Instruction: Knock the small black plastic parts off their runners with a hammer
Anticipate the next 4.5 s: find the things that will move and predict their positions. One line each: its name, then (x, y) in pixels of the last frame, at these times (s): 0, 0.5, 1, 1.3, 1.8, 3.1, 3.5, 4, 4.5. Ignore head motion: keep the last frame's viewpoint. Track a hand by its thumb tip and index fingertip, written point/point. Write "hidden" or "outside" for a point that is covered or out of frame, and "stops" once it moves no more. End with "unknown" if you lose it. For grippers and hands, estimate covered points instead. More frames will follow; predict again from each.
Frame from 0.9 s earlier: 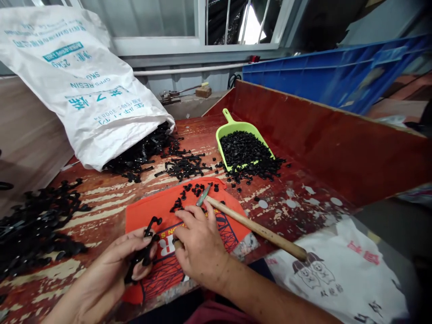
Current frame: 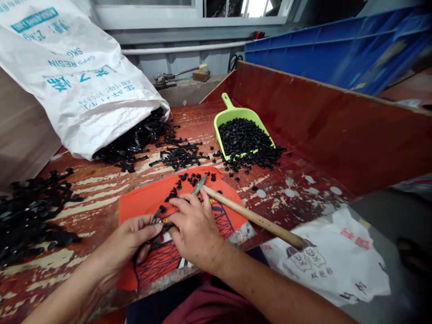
wooden-handled hammer: (248, 215) (248, 215) (244, 202) (222, 235) (219, 236) (257, 212) stops
bunch of black plastic runners: (153, 230) (156, 228) (155, 228) (154, 227) (152, 226) (141, 232) (144, 228) (154, 223) (158, 220)
left hand: (169, 223)/(163, 232) (172, 225)/(163, 230) (168, 225)/(161, 231) (167, 226)/(163, 230) (167, 227)/(162, 232) (147, 233)/(134, 242) (148, 231)/(139, 239) (166, 222)/(159, 215) (170, 221)/(159, 213)
right hand: (172, 229)/(169, 225) (198, 216)/(192, 204) (245, 210)/(237, 200) (228, 240)/(205, 221) (226, 239)/(205, 219) (204, 215)/(199, 217) (171, 222)/(177, 224) (177, 230)/(177, 229) (176, 230)/(177, 230)

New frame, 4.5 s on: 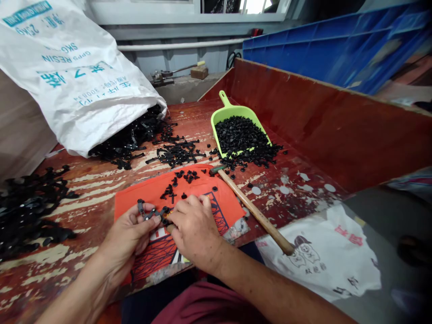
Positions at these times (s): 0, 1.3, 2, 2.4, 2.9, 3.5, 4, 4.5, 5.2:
wooden-handled hammer: (252, 208) (252, 208) (252, 208) (250, 204) (255, 205) (223, 242) (220, 236) (221, 229) (222, 236)
left hand: (164, 216)/(153, 209) (169, 220)/(156, 208) (170, 219)/(157, 209) (168, 216)/(155, 209) (167, 218)/(156, 209) (165, 217)/(154, 209) (165, 216)/(159, 214) (164, 219)/(159, 217) (163, 220)/(157, 225)
right hand: (171, 226)/(172, 226) (170, 225)/(171, 226) (170, 227)/(171, 227) (239, 198)/(246, 195) (253, 203)/(257, 202) (229, 249)/(203, 226) (225, 240)/(199, 218) (225, 236)/(202, 214) (224, 242)/(202, 219)

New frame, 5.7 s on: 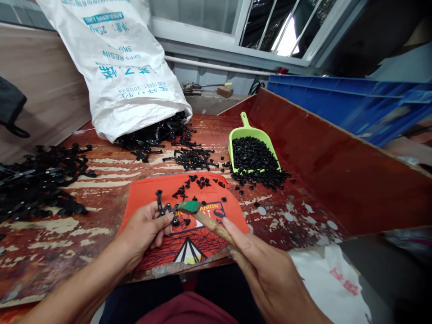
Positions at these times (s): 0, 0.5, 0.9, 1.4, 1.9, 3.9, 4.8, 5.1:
wooden-handled hammer: (234, 251) (232, 246) (224, 248) (227, 246) (231, 252) (255, 210) stops
bunch of black plastic runners: (165, 210) (165, 208) (165, 209) (167, 211) (167, 213) (200, 282) (147, 237) (143, 234)
left hand: (178, 213)/(169, 220) (179, 214)/(169, 222) (179, 213)/(168, 222) (179, 213)/(169, 224) (181, 216)/(170, 230) unknown
right hand: (242, 251)/(226, 220) (234, 251)/(219, 222) (230, 252)/(215, 223) (230, 249)/(215, 219) (236, 252)/(221, 225) (231, 275)/(232, 283) (195, 215)/(195, 214) (198, 221)/(193, 223)

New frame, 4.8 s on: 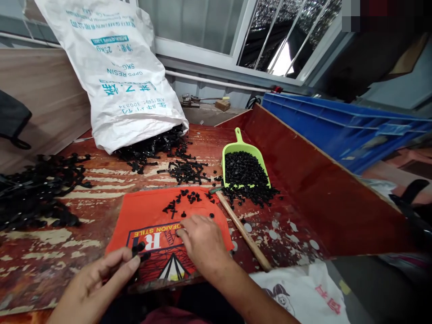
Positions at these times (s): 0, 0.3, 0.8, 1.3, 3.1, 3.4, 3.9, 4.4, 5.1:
wooden-handled hammer: (240, 227) (240, 227) (240, 227) (240, 227) (240, 227) (244, 225) (229, 250) (218, 256) (220, 258)
bunch of black plastic runners: (134, 256) (130, 252) (109, 243) (139, 241) hidden (159, 235) stops
left hand: (141, 260)/(141, 262) (138, 258)/(135, 261) (117, 241)/(115, 241) (145, 242)/(142, 250) unknown
right hand: (181, 232)/(182, 232) (184, 238)/(180, 240) (177, 237)/(175, 239) (168, 239)/(167, 239) (216, 220)/(217, 217) (240, 223)/(245, 225) (232, 252)/(221, 235) (223, 264)/(209, 238) (217, 267)/(204, 238)

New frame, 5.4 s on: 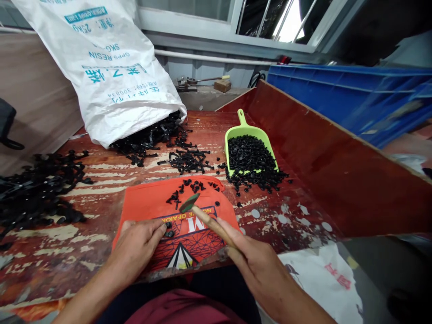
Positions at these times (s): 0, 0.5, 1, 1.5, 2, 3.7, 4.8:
wooden-handled hammer: (233, 243) (222, 245) (214, 247) (225, 244) (215, 252) hidden (266, 213)
bunch of black plastic runners: (165, 229) (163, 232) (161, 236) (157, 231) (144, 219) hidden hidden
left hand: (165, 224)/(167, 235) (161, 229)/(159, 239) (159, 229)/(156, 231) (153, 223)/(153, 220) (146, 216)/(144, 210) (11, 156)/(10, 142) (140, 218)/(152, 201)
right hand: (230, 249)/(214, 221) (224, 250)/(204, 224) (219, 251)/(202, 224) (224, 243)/(211, 216) (220, 255)/(201, 230) unknown

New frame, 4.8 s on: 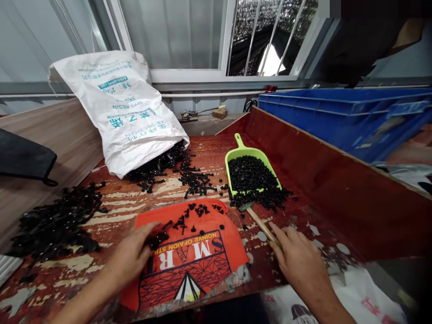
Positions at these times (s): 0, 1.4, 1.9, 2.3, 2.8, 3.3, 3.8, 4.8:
wooden-handled hammer: (271, 237) (284, 251) (284, 251) (284, 251) (283, 244) (243, 275) (244, 277) (280, 255)
black plastic runner piece: (157, 239) (183, 247) (188, 249) (188, 249) (187, 251) (187, 249) (186, 250) (183, 248)
left hand: (149, 246)/(159, 227) (186, 243)/(178, 256) (189, 247)/(185, 257) (189, 246)/(184, 258) (190, 247)/(184, 259) (190, 247)/(183, 260) (190, 246)/(183, 260) (170, 237)/(168, 245)
right hand: (275, 239)/(268, 225) (193, 255)/(193, 250) (195, 253)/(194, 250) (218, 244)/(216, 234) (279, 248)/(273, 236) (244, 277)/(226, 251) (241, 278)/(225, 249) (233, 226)/(228, 227)

